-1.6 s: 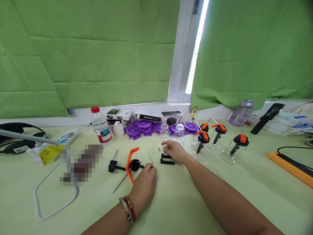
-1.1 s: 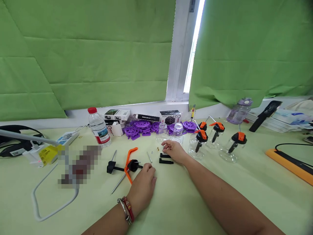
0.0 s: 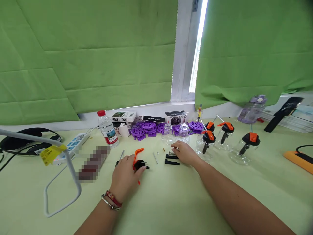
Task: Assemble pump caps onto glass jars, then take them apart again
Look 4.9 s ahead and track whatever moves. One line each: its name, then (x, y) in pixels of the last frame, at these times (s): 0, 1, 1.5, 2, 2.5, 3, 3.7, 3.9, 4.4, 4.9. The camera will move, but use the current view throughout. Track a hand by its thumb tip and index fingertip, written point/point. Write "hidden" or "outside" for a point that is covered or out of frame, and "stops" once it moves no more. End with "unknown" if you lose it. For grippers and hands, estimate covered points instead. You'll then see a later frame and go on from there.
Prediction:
black pump cap with metal spout: (140, 165) (156, 175) (161, 182) (152, 172) (139, 158) (138, 161) (142, 164) (146, 164) stops
orange lever: (138, 181) (148, 174) (150, 182) (145, 186) (135, 171) (137, 173) (140, 174) (143, 175) stops
short metal tube: hidden (162, 184) (163, 196) (160, 176) (157, 163) (155, 156) (150, 159) stops
left hand: (142, 166)/(138, 160) (151, 179)/(155, 170) (157, 186)/(159, 174) (152, 172)/(152, 168) (138, 160)/(138, 156) (136, 157)/(137, 156) (144, 160)/(143, 161) (149, 160)/(149, 161) stops
right hand: (174, 149)/(170, 147) (157, 168)/(158, 171) (165, 178)/(163, 179) (161, 180)/(157, 177) (164, 166)/(163, 167) (157, 162)/(157, 164) (155, 167)/(154, 169) (155, 170)/(153, 172) (170, 162)/(167, 149) (170, 164)/(168, 150)

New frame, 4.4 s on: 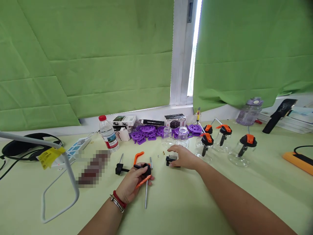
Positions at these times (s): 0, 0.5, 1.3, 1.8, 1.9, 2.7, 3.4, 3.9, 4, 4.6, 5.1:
black pump cap with metal spout: (147, 170) (147, 169) (152, 173) (145, 169) (145, 168) (109, 151) (102, 155) (109, 159) (110, 159) (110, 163) (110, 163)
orange lever: (143, 181) (144, 181) (147, 191) (150, 200) (149, 198) (152, 177) (147, 180) (147, 182) (147, 181) (148, 177) (145, 162)
left hand: (149, 167)/(147, 166) (149, 166)/(148, 166) (154, 176)/(153, 169) (150, 168)/(145, 167) (149, 167)/(145, 166) (114, 152)/(105, 148) (110, 152)/(101, 150) unknown
right hand: (170, 166)/(167, 152) (171, 167)/(168, 154) (153, 187)/(154, 171) (155, 184)/(156, 177) (156, 196)/(155, 184) (155, 163)/(157, 167) (152, 167)/(153, 168) (152, 169)/(153, 170) (153, 168)/(153, 170) (154, 163)/(154, 167) (152, 167)/(151, 164)

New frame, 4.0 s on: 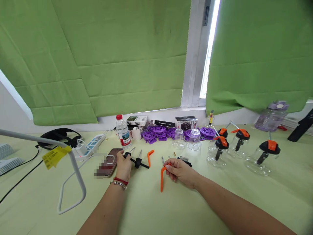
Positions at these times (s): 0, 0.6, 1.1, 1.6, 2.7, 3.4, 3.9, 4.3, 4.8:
orange lever: (162, 176) (162, 172) (158, 159) (157, 163) (150, 156) stops
clear glass jar: hidden hidden hidden hidden (218, 155) (184, 198) (163, 207) (161, 202) (159, 198)
black pump cap with orange lever: hidden hidden hidden hidden (222, 135) (182, 168) (165, 167) (159, 166) (157, 165)
black plastic pump tube: hidden hidden hidden hidden (219, 154) (182, 191) (162, 198) (160, 197) (158, 194)
left hand: (130, 154)/(125, 152) (152, 162)/(151, 155) (155, 167)/(157, 171) (161, 168)/(160, 169) (152, 168)/(157, 169) (192, 195)/(177, 157) (169, 198)/(172, 179) (164, 190)/(168, 179) (160, 183)/(167, 179)
right hand: (166, 166)/(165, 168) (167, 161)/(167, 165) (165, 165)/(163, 162) (163, 168)/(162, 169) (213, 134)/(217, 130) (179, 179)/(189, 169) (182, 149)/(185, 160) (178, 155)/(183, 163) (178, 153)/(181, 159)

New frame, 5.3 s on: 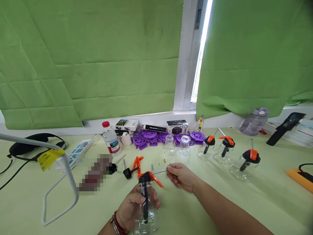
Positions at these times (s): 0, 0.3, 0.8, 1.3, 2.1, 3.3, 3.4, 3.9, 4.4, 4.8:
clear glass jar: (146, 214) (146, 214) (141, 210) (140, 207) (160, 200) (165, 204) (165, 201) (168, 200) (188, 172) (194, 159)
black pump cap with orange lever: (145, 178) (145, 178) (140, 175) (137, 174) (140, 191) (142, 194) (141, 195) (143, 198) (138, 192) (144, 193)
black plastic pump tube: (146, 210) (146, 210) (142, 206) (139, 204) (159, 201) (162, 202) (163, 199) (166, 203) (157, 189) (164, 187)
small brass nozzle: (168, 170) (168, 170) hidden hidden (164, 161) stops
left hand: (145, 200)/(154, 195) (145, 201)/(153, 196) (140, 194)/(149, 191) (137, 192)/(144, 186) (145, 190)/(146, 181) (145, 184)/(142, 194) (145, 182)/(142, 193) (146, 186)/(144, 198) (138, 178)/(139, 189) (146, 181)/(149, 188)
right hand: (167, 165)/(169, 173) (167, 164)/(168, 172) (169, 162)/(170, 162) (163, 164)/(162, 165) (161, 215)/(162, 189) (171, 196)/(164, 186) (171, 216)/(163, 191) (177, 213)/(169, 180) (190, 179)/(189, 165) (190, 164)/(197, 156)

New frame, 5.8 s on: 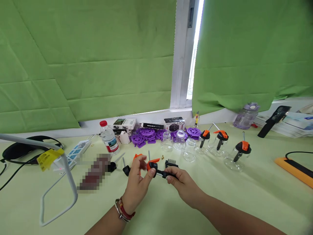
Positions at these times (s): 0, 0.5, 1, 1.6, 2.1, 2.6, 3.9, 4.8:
black pump cap with orange lever: (152, 168) (156, 159) (153, 159) (154, 162) (157, 164) (155, 164) (154, 167) (154, 167)
black plastic pump tube: (169, 175) (164, 171) (163, 174) (161, 176) (161, 178) (163, 178) (159, 178) (159, 178)
left hand: (153, 168)/(148, 158) (172, 186)/(155, 153) (170, 191)/(152, 154) (169, 188)/(154, 158) (169, 188)/(160, 161) (171, 189)/(157, 161) (163, 183)/(155, 164) (164, 183)/(155, 164)
right hand: (166, 176)/(164, 179) (167, 170)/(166, 177) (164, 171)/(160, 180) (161, 176)/(164, 188) (160, 179)/(165, 190) (161, 176)/(167, 188) (165, 182)/(158, 178) (165, 182)/(159, 178)

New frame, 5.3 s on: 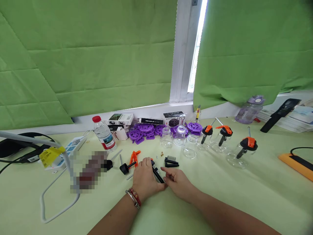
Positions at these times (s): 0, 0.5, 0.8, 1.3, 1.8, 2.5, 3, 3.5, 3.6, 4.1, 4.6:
black pump cap with orange lever: (152, 164) (152, 163) (140, 153) (127, 144) (127, 144) (147, 161) (147, 175) (145, 178) stops
black plastic pump tube: (159, 177) (159, 177) (151, 165) (142, 160) (142, 162) (160, 171) (175, 173) (179, 171) (181, 171) (181, 169) (174, 180)
left hand: (163, 181)/(154, 163) (164, 181)/(154, 162) (157, 170)/(142, 149) (150, 163)/(128, 139) (150, 165)/(126, 138) (153, 170)/(148, 156) (148, 179)/(147, 176) (148, 182)/(145, 178) stops
right hand: (165, 179)/(158, 175) (166, 178)/(159, 173) (166, 180)/(161, 176) (158, 219)/(151, 210) (161, 180)/(157, 173) (159, 176)/(163, 183) (174, 174)/(169, 171) (176, 171)/(174, 173) (178, 171)/(176, 172) (179, 168)/(180, 175) (176, 180)/(172, 180)

